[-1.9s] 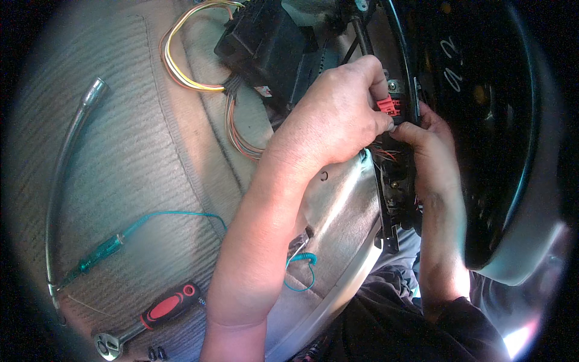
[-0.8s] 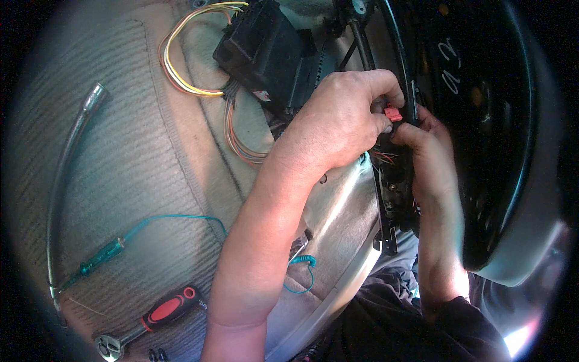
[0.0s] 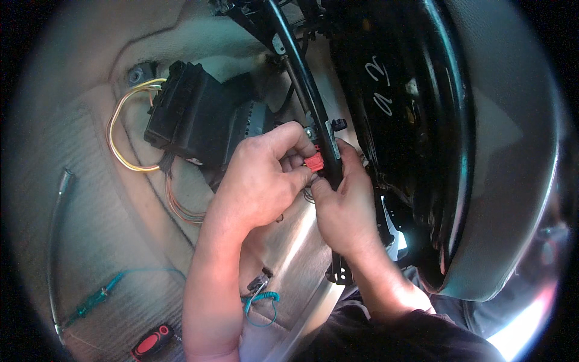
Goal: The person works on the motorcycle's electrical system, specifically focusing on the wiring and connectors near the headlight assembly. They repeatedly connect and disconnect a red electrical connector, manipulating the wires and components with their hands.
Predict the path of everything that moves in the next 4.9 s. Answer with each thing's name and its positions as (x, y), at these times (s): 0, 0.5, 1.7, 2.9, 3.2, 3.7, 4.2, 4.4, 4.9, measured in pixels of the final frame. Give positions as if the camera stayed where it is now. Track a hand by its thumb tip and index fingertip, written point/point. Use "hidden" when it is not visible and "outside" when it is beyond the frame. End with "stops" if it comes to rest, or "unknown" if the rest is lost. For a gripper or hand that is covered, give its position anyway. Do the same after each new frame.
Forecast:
red electrical connector plug: (314, 162) (302, 154) (317, 160) (289, 153) (293, 149) (307, 152) (316, 165) stops
left hand: (307, 173)/(302, 160) (305, 170)/(297, 151) (316, 175)/(308, 161) (285, 167)/(297, 144) (288, 166)/(296, 143) (299, 165)/(308, 148) (310, 170)/(318, 153) (313, 171)/(315, 157) (316, 170)/(318, 155)

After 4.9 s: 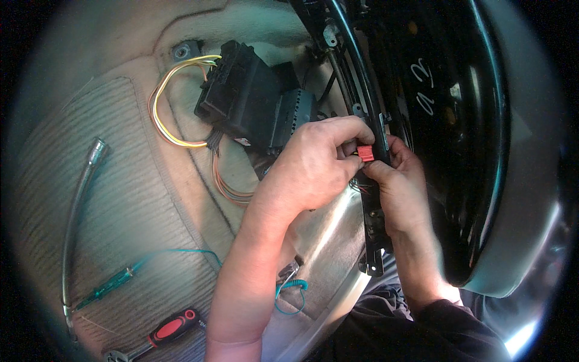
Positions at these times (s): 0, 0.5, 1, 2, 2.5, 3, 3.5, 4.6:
red electrical connector plug: (365, 153) (366, 153) (365, 151) (365, 154) (363, 153) (357, 151) hidden (329, 179)
left hand: (362, 158)/(364, 144) (360, 157)/(359, 141) (359, 159)/(347, 159) (360, 163)/(355, 150) (359, 159)/(350, 150) (351, 158)/(342, 145) (318, 155)/(315, 138) (312, 190)/(324, 167)
right hand: (368, 162)/(366, 137) (368, 161)/(367, 136) (378, 154)/(367, 140) (377, 170)/(385, 133) (368, 173)/(380, 137) (361, 167)/(372, 134) (363, 171)/(375, 134) (341, 203)/(340, 191)

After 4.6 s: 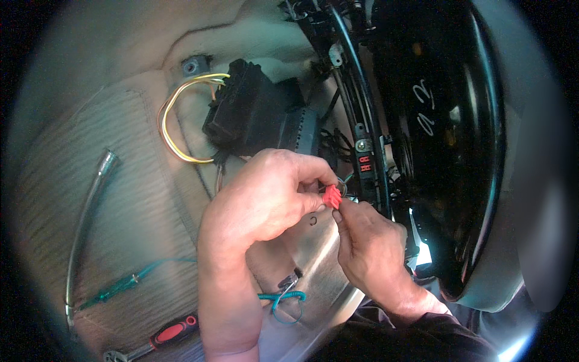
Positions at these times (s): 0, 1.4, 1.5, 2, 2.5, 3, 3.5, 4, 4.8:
red electrical connector plug: (332, 196) (363, 173) (364, 173) (352, 172) (353, 173) (351, 157) (353, 156) (340, 147) (345, 163)
left hand: (314, 207)/(327, 185) (357, 181)/(355, 172) (356, 180)/(355, 173) (343, 180)/(340, 170) (345, 184)/(344, 176) (342, 168)/(341, 156) (349, 166)/(343, 151) (340, 162)/(343, 132) (348, 167)/(348, 158)
right hand: (342, 219)/(342, 208) (365, 200)/(378, 155) (365, 199)/(377, 153) (364, 190)/(376, 153) (360, 184)/(380, 155) (369, 191)/(381, 154) (366, 178)/(380, 147) (363, 187)/(385, 148) (364, 208)/(371, 162)

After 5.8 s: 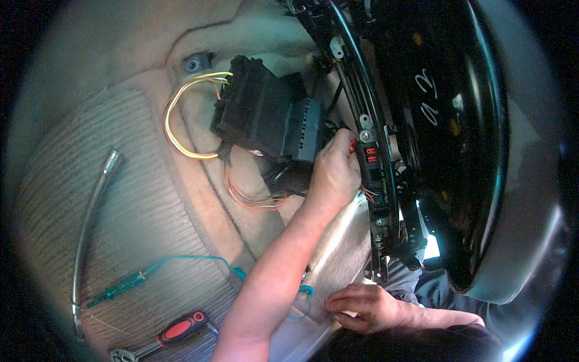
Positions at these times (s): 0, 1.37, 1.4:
left hand: (353, 152)/(353, 143) (355, 162)/(360, 155) (354, 162)/(359, 155)
right hand: (340, 318)/(332, 304) (336, 306)/(330, 295) (336, 307)/(330, 297)

